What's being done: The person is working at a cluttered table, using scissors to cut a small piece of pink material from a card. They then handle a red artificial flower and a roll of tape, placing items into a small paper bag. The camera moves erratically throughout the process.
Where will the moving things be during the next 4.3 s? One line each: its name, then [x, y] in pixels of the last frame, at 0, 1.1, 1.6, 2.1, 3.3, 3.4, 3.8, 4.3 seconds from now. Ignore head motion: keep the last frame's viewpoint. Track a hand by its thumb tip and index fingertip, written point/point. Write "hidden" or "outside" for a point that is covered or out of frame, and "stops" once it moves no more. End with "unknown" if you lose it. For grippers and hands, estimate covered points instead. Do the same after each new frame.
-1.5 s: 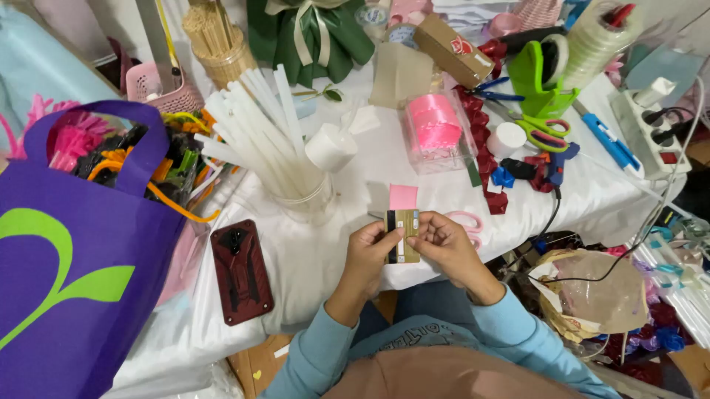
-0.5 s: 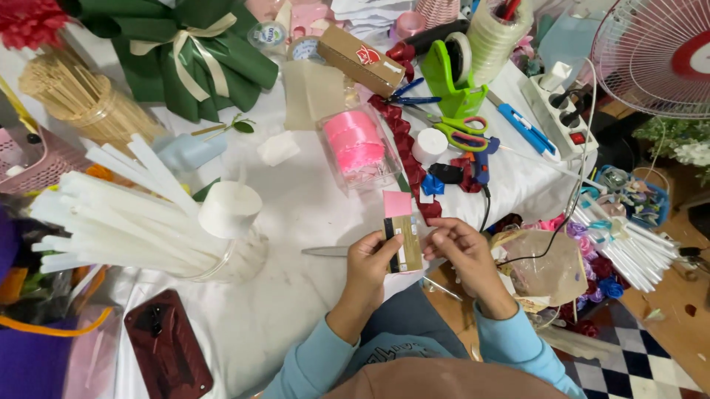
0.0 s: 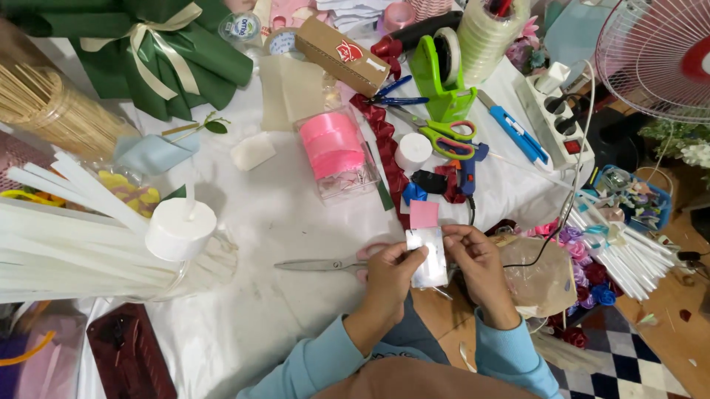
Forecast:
gold card with black stripe: [426, 257] [303, 276] [295, 324] [307, 332] [318, 330] [319, 329] stops
pink-handled scissors: [344, 264] [375, 277] [410, 305] [382, 307] [399, 311] stops
small pink ribbon offcut: [424, 214] [292, 226] [301, 270] [320, 275] [330, 281] [331, 278] stops
left hand: [436, 247]/[434, 250] [306, 265]/[305, 264] [294, 314]/[288, 327] [309, 322]/[293, 341] [317, 321]/[312, 334] [320, 319]/[317, 328] [320, 318]/[317, 327] [321, 316]/[322, 318]
right hand: [448, 239]/[445, 228] [394, 295]/[390, 271] [447, 337]/[428, 315] [420, 333]/[419, 309] [432, 339]/[423, 320] [430, 336]/[423, 319] [431, 337]/[422, 317] [427, 328]/[424, 318]

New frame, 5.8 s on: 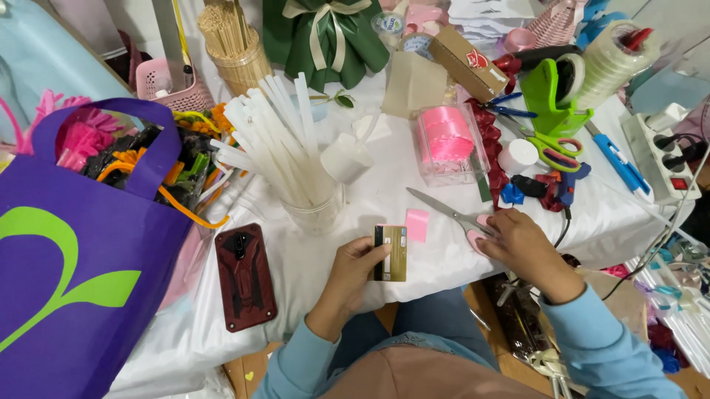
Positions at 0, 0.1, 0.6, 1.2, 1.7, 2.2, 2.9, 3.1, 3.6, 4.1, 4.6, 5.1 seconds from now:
gold card with black stripe: [390, 253] [393, 253] [402, 249] [379, 242] [381, 243] [377, 241] [358, 226] [373, 226] [375, 235] stops
small pink ribbon offcut: [417, 225] [417, 225] [417, 225] [417, 225] [417, 225] [408, 221] [596, 318] [679, 354] [621, 316] [601, 311] stops
card-length pink ribbon piece: hidden hidden [428, 241] [439, 127] [437, 123] hidden hidden hidden hidden hidden hidden hidden
blue and black ribbon scraps: [519, 190] [519, 190] [519, 190] [519, 190] [519, 190] [519, 190] [519, 190] [519, 190] [519, 190] [519, 190] [519, 190] [534, 189]
left hand: [396, 246]/[393, 243] [396, 245]/[392, 241] [401, 244]/[402, 249] [372, 233]/[375, 230] [375, 233]/[378, 231] [369, 233]/[373, 226] [386, 240]/[356, 202] [437, 255]/[429, 235] [536, 319]/[557, 311] [551, 328]/[557, 324] [489, 236]/[496, 227] [474, 233]/[484, 225]
right hand: [475, 246]/[486, 225] [471, 239]/[482, 216] [430, 237]/[431, 242] [447, 107]/[451, 107] [444, 114]/[443, 110] [406, 232]/[402, 205] [605, 322]/[610, 313] [684, 364]/[690, 363] [615, 318]/[612, 307] [621, 333]/[619, 320] [576, 213]/[571, 199] [544, 189]/[536, 174]

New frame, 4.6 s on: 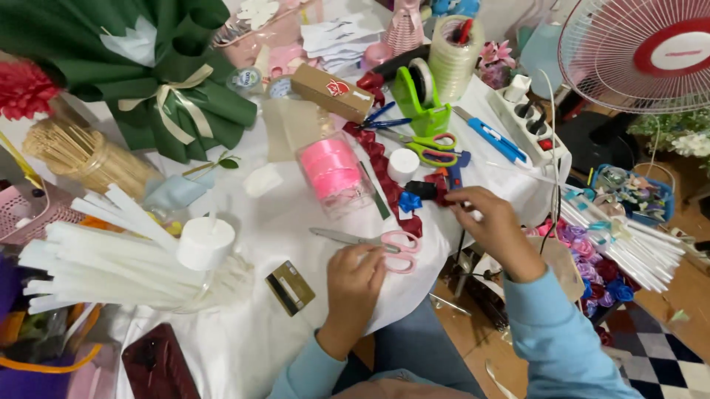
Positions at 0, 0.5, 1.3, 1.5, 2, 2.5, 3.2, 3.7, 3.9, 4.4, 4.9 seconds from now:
blue and black ribbon scraps: [415, 196] [423, 191] [550, 262] [523, 284] hidden hidden hidden hidden hidden hidden hidden
small dark red ribbon scrap: [439, 186] [439, 186] [439, 186] [439, 186] [432, 190] [496, 218] hidden hidden hidden hidden hidden
small white paper scrap: hidden [403, 209] [403, 209] [403, 209] [403, 209] [403, 209] [403, 209] [404, 205] [413, 198] [424, 198] [454, 192]
left hand: [381, 259]/[383, 249] [366, 261]/[370, 252] [473, 295]/[484, 285] [496, 307]/[506, 301] [460, 293]/[471, 287] [442, 299]/[453, 292] [432, 248]/[435, 241] [387, 241]/[390, 233] [389, 241]/[391, 232] [400, 218]/[404, 198] [413, 218]/[408, 197]
right hand: [453, 209]/[446, 197] [431, 188]/[419, 178] [558, 264]/[559, 255] [534, 282]/[529, 269] [455, 208]/[440, 192] [510, 224]/[510, 209] [516, 250]/[517, 242] [404, 208]/[399, 198] [419, 198]/[409, 200] [425, 198]/[422, 196] [464, 191]/[461, 184]

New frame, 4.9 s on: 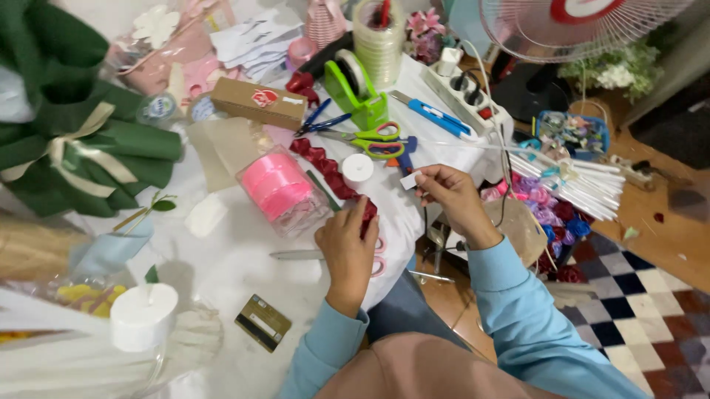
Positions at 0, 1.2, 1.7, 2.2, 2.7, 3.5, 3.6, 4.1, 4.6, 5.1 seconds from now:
long dark red ruffled ribbon: [334, 180] [338, 194] [329, 178] [356, 188] [322, 170] [376, 213] [367, 212] [367, 212] [367, 212] [351, 219]
small white paper scrap: [410, 181] hidden hidden hidden hidden [499, 245] [499, 245] hidden hidden hidden
dark green ribbon strip: [323, 191] [323, 191] [323, 191] [316, 189] [348, 197] [533, 204] [545, 220] [487, 248] [487, 248] hidden
clear box of pink ribbon: [282, 191] [282, 191] [275, 202] [264, 214] stops
left hand: [375, 218]/[366, 199] [378, 266]/[381, 257] [287, 240]/[289, 238] [300, 276]/[296, 264] [362, 291]/[365, 276] [359, 211]/[358, 187] [402, 216]/[412, 196] [473, 281]/[474, 284] [494, 270]/[500, 264] [360, 261]/[361, 252]
right hand: [419, 178]/[416, 172] [461, 213]/[460, 205] [357, 221]/[355, 206] [353, 229]/[327, 196] [355, 204]/[350, 195] [522, 199]/[522, 172] [540, 204]/[542, 191] [507, 251]/[505, 234] [518, 226]/[516, 212] [380, 219]/[367, 211]

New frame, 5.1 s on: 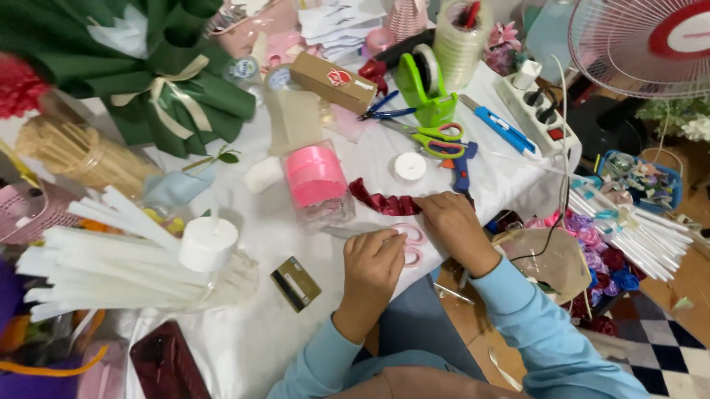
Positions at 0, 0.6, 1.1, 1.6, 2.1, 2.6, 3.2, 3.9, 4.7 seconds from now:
long dark red ruffled ribbon: [399, 205] [380, 249] [313, 274] [314, 282] [318, 270] [320, 269] [315, 276] stops
beige wrapping paper sheet: [294, 119] [294, 119] [294, 119] [294, 119] [294, 119] [286, 113] [321, 99] [330, 116] [646, 297]
left hand: [404, 244]/[406, 236] [396, 285]/[370, 219] [295, 293]/[308, 246] [305, 281]/[305, 242] [315, 256]/[309, 238] [313, 253]/[308, 238] [314, 202]/[307, 189] [342, 155]/[309, 115] [494, 291]/[497, 279]
right hand: [427, 212]/[416, 202] [409, 246]/[399, 234] [377, 219]/[371, 208] [349, 203]/[346, 182] [342, 143]/[342, 124] [317, 119]/[313, 112] [328, 84]/[322, 86] [344, 128]/[337, 106] [647, 292]/[666, 284]

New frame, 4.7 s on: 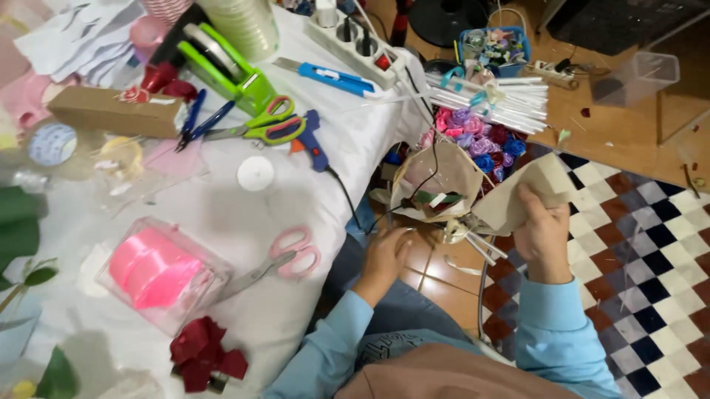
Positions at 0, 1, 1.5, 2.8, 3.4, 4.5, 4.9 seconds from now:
beige wrapping paper sheet: [524, 194] [449, 194] [453, 183] hidden hidden hidden [458, 174]
clear plastic scrap: hidden hidden hidden [114, 214] [108, 203] [30, 174] [286, 251]
left hand: [411, 243]/[409, 228] [426, 232]/[408, 202] [439, 236]/[413, 203] [139, 231]/[130, 240] [121, 203]/[125, 210] [53, 183]/outside [300, 286]/[235, 237]
right hand: [524, 185]/[535, 170] [458, 213]/[446, 195] [465, 179]/[462, 169] [123, 212]/[114, 202] [97, 197]/[103, 192] outside/[7, 130] [276, 226]/[275, 201]

